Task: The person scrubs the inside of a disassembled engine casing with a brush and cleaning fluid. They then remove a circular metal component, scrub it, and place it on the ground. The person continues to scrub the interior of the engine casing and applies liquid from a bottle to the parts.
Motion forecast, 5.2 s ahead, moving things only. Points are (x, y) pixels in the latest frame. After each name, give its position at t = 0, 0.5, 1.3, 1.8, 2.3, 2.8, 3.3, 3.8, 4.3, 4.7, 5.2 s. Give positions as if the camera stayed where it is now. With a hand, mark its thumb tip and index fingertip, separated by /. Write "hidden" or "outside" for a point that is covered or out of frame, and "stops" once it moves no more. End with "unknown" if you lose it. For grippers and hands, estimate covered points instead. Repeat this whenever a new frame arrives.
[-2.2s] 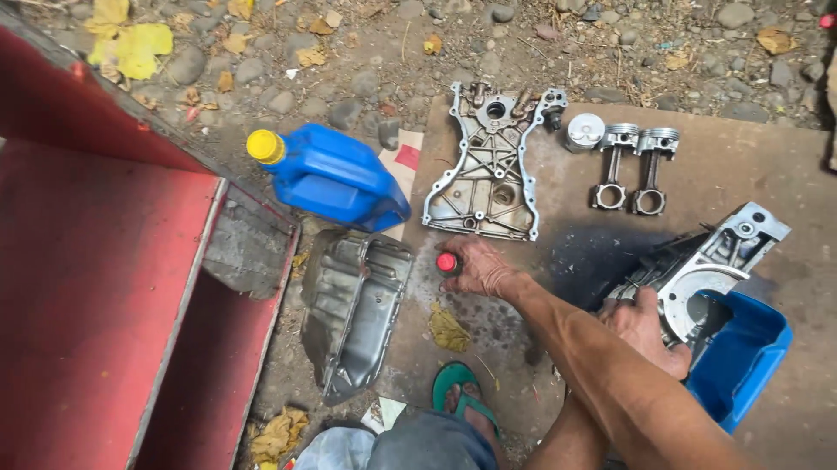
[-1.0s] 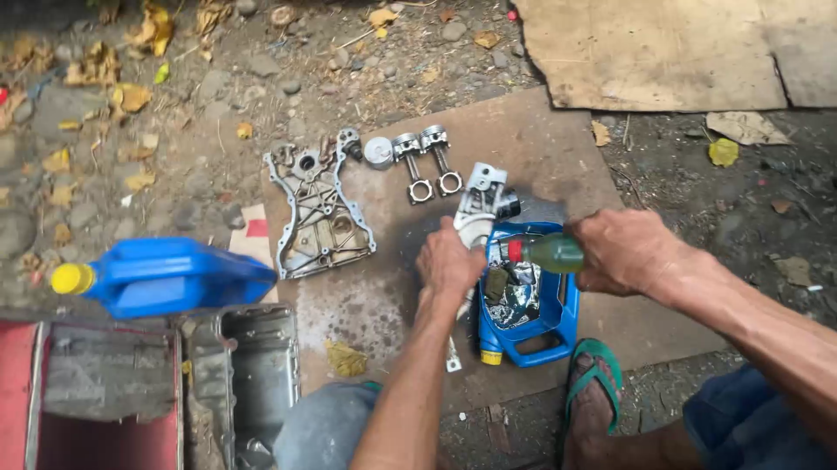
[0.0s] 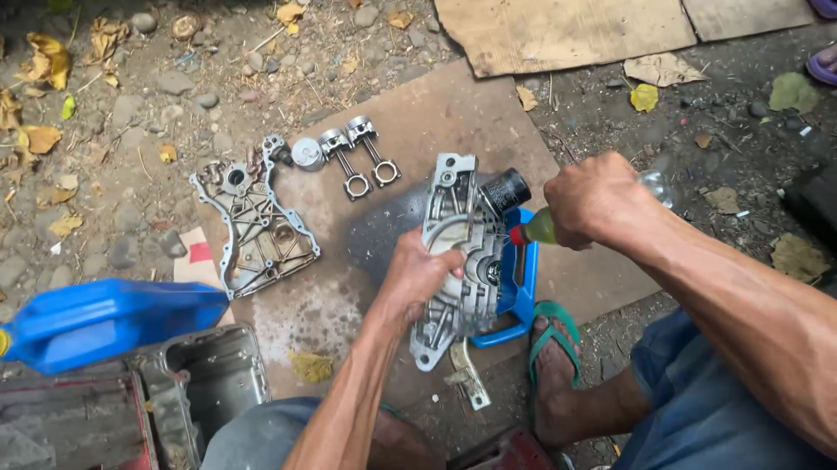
plastic bottle of green liquid with red cap: (575, 217) (583, 222) (572, 261) (569, 200) (567, 197) (575, 256) (597, 263) (588, 274) (599, 267) (608, 248) (626, 235)
aluminium engine casing with bearing ribs: (455, 258) (467, 251) (481, 238) (485, 241) (490, 245) (483, 242) (467, 242) (475, 236) (474, 256) (471, 246) (492, 275)
black cylindrical oil filter: (505, 191) (491, 202) (500, 193) (498, 190) (499, 192) (499, 193) (494, 196) (497, 194) (493, 203) (497, 197) hidden
left hand: (467, 260)/(466, 251) (477, 252)/(475, 245) (491, 229)/(452, 209) (472, 212)/(453, 213) (481, 207)/(444, 181) (494, 236)/(480, 225) (495, 273)/(448, 246) (504, 270)/(468, 229) (478, 309)/(473, 283) (495, 294)/(492, 277) (466, 222)/(481, 221)
right hand: (590, 242)/(585, 221) (603, 238)/(600, 230) (592, 263)/(562, 270) (586, 208)/(605, 206) (571, 202)/(591, 202) (598, 251)/(618, 255) (572, 266)/(581, 275) (602, 282)/(622, 285) (588, 271)/(592, 275) (572, 251)/(587, 257) (553, 247)/(582, 234)

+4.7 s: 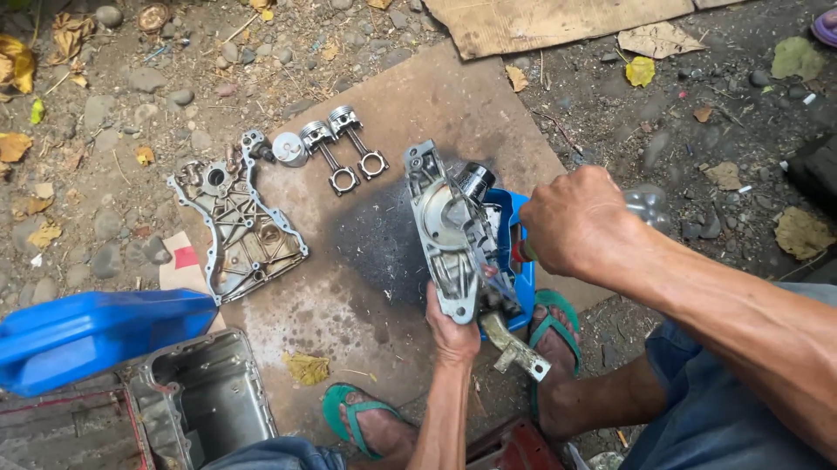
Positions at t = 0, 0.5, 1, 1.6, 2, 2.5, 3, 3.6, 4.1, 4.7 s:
plastic bottle of green liquid with red cap: (588, 227) (600, 213) (565, 208) (573, 222) (583, 233) (556, 256) (570, 239) (575, 240) (541, 236) (557, 201)
aluminium engine casing with bearing ribs: (451, 232) (468, 262) (466, 267) (473, 259) (465, 271) (449, 225) (455, 206) (449, 212) (439, 232) (430, 261)
left hand: (478, 281)/(474, 263) (434, 208)/(457, 206) (500, 221)/(454, 211) (501, 216)/(464, 204) (448, 266)/(449, 259) (443, 228)/(445, 211) (497, 249)/(460, 223) (505, 239)/(462, 233) (471, 246)/(439, 238) (456, 278)/(433, 265)
right hand: (552, 232)/(568, 237) (532, 229)/(563, 214) (555, 208)/(578, 212) (530, 220)/(543, 229) (545, 243)/(552, 245) (556, 268)/(561, 265) (542, 257)/(555, 260) (545, 254)/(554, 255) (535, 241)/(541, 243) (546, 200)/(548, 208)

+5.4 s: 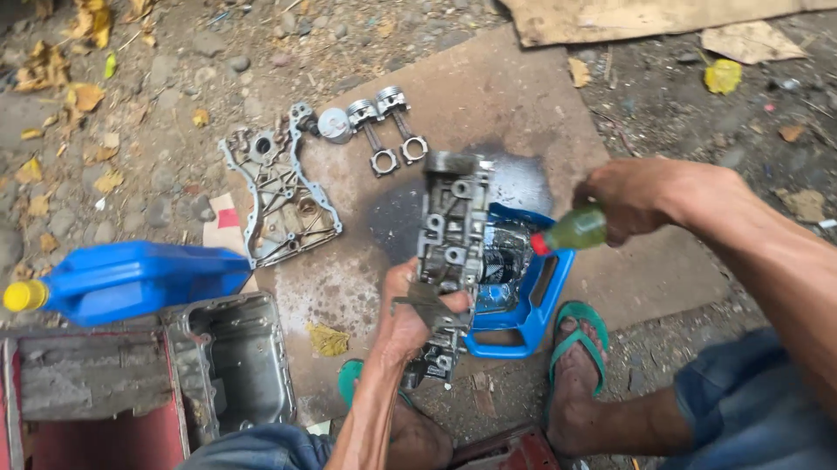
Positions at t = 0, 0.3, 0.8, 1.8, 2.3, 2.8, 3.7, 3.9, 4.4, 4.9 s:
plastic bottle of green liquid with red cap: (582, 228) (568, 240) (532, 220) (511, 110) (509, 120) stops
aluminium engine casing with bearing ribs: (449, 255) (428, 247) (398, 218) (413, 249) (414, 254) (413, 247) (418, 250) (430, 262) (438, 257) (431, 260)
cut-open blue jug used as a wash basin: (513, 283) (513, 283) (513, 283) (513, 283) (528, 270) (587, 220) (569, 208) stops
black cylindrical oil filter: hidden hidden hidden (475, 213) (481, 226) (461, 200) (440, 191) (446, 203) (450, 199) (454, 195)
left hand: (473, 303)/(461, 275) (455, 303)/(443, 272) (420, 255)/(408, 235) (408, 281)/(408, 270) (397, 273)/(391, 300) (410, 287)/(414, 289) (441, 263)/(434, 255) (394, 255)/(354, 232) (396, 251)/(356, 233) (426, 262)/(415, 259)
right hand: (625, 238)/(589, 218) (617, 241)/(576, 232) (566, 230)/(527, 219) (505, 133)/(519, 96) (578, 257)/(584, 221) (619, 167)/(606, 159) (547, 242)/(557, 223) (564, 246)/(569, 226) (559, 242)/(569, 231) (433, 189)/(463, 177)

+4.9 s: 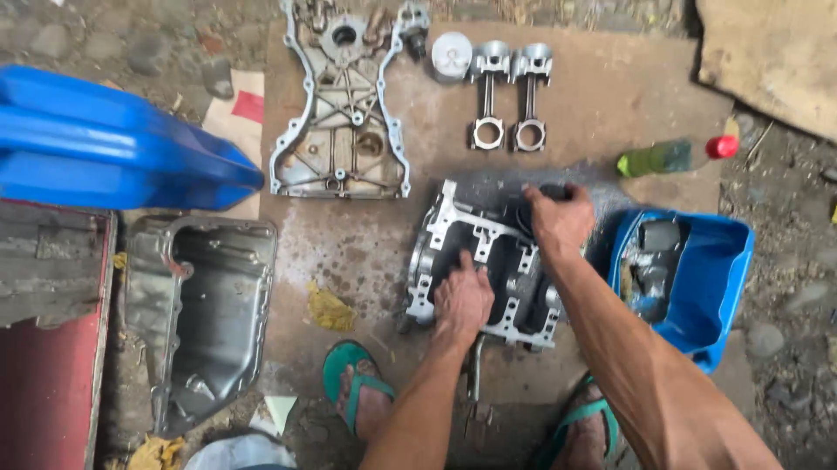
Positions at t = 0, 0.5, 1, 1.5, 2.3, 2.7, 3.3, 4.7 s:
aluminium engine casing with bearing ribs: (487, 270) (492, 276) (499, 277) (499, 280) (499, 285) (503, 289) (493, 286) (520, 280)
black cylindrical oil filter: (547, 206) (546, 216) (552, 214) (554, 220) (552, 225) (566, 220) (562, 220) (556, 219)
left hand: (483, 272)/(466, 258) (487, 276)/(471, 260) (488, 277)/(474, 261) (488, 278)/(476, 265) (487, 286)/(472, 269) (486, 286)/(470, 270) (481, 284)/(462, 269) (500, 244)/(482, 199)
right hand: (528, 189)/(565, 187) (535, 201)/(554, 199) (532, 211)/(542, 204) (542, 214)/(559, 217) (537, 206)/(573, 225) (528, 239)/(557, 211) (528, 216)/(558, 209) (549, 238)/(530, 203)

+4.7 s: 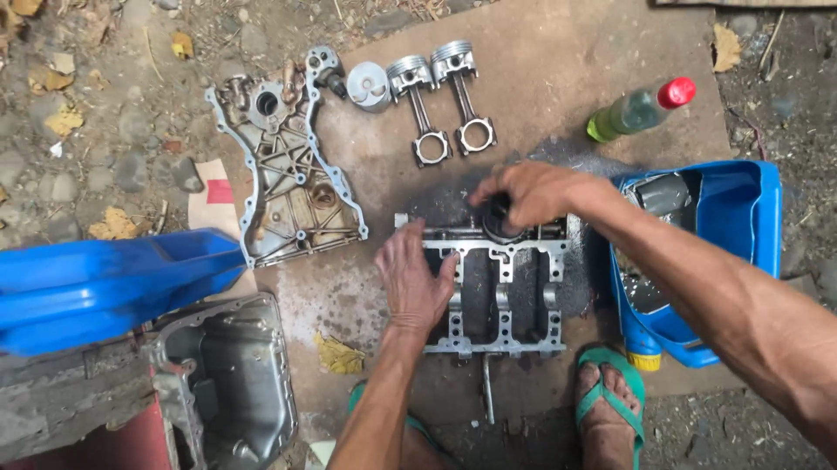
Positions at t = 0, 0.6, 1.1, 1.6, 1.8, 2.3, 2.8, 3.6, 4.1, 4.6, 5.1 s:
aluminium engine casing with bearing ribs: (487, 285) (468, 288) (468, 292) (469, 290) (472, 291) (472, 290) (471, 291) (466, 290) stops
black cylindrical oil filter: (504, 211) (493, 210) (485, 214) (489, 212) (494, 211) (493, 212) (492, 209) (522, 172) (518, 210) (518, 229) (273, 280)
left hand: (456, 255)/(424, 218) (470, 266)/(447, 226) (483, 264)/(450, 230) (485, 258)/(451, 226) (488, 259)/(454, 228) (491, 258)/(454, 229) (488, 259)/(454, 230) (486, 257)/(452, 217) (531, 245)/(509, 181) (531, 253)/(510, 199) (305, 294)/(273, 246)
right hand: (499, 235)/(476, 203) (465, 206)/(507, 200) (500, 229)/(462, 200) (462, 185)/(503, 171) (480, 220)/(465, 175) (473, 203)/(500, 163) (490, 228)/(474, 186) (539, 140)/(491, 157) (528, 172)/(518, 185) (515, 194)/(501, 205) (512, 195)/(509, 215)

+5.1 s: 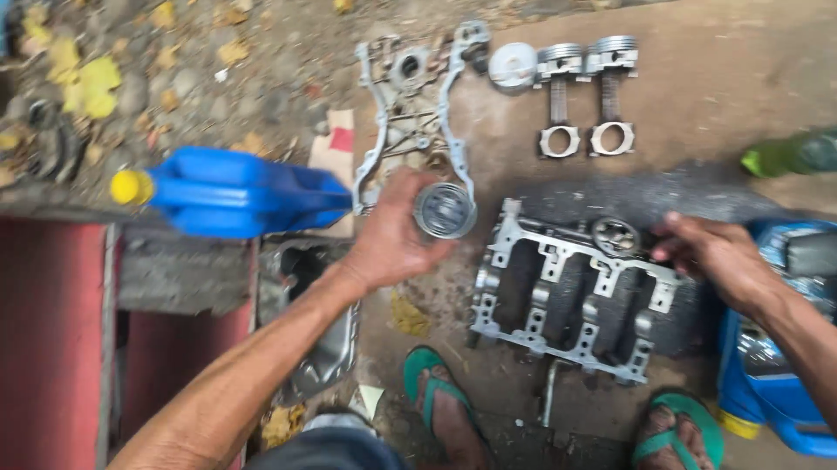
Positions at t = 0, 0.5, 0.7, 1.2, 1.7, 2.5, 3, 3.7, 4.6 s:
aluminium engine casing with bearing ribs: (575, 298) (575, 298) (575, 298) (575, 298) (575, 298) (580, 297) (583, 315) (530, 295) (562, 254)
cut-open blue jug used as a wash basin: (785, 333) (785, 333) (785, 333) (785, 333) (785, 333) (785, 333) (773, 330) (627, 273) (659, 273)
black cylindrical oil filter: (445, 210) (358, 274) (357, 214) (359, 108) (365, 111) (378, 116) stops
left hand: (448, 237)/(438, 184) (378, 287)/(350, 264) (380, 224)/(345, 202) (378, 115)/(345, 111) (361, 119)/(345, 124) (533, 287)/(491, 257) (515, 316)/(521, 287) (443, 320)/(454, 275) (504, 283)/(513, 250)
right hand: (674, 215)/(656, 236) (718, 255)/(707, 250) (709, 263)/(706, 261) (718, 292)/(720, 280) (747, 273)/(751, 260) outside outside (617, 292)/(623, 283) (645, 238)/(631, 228)

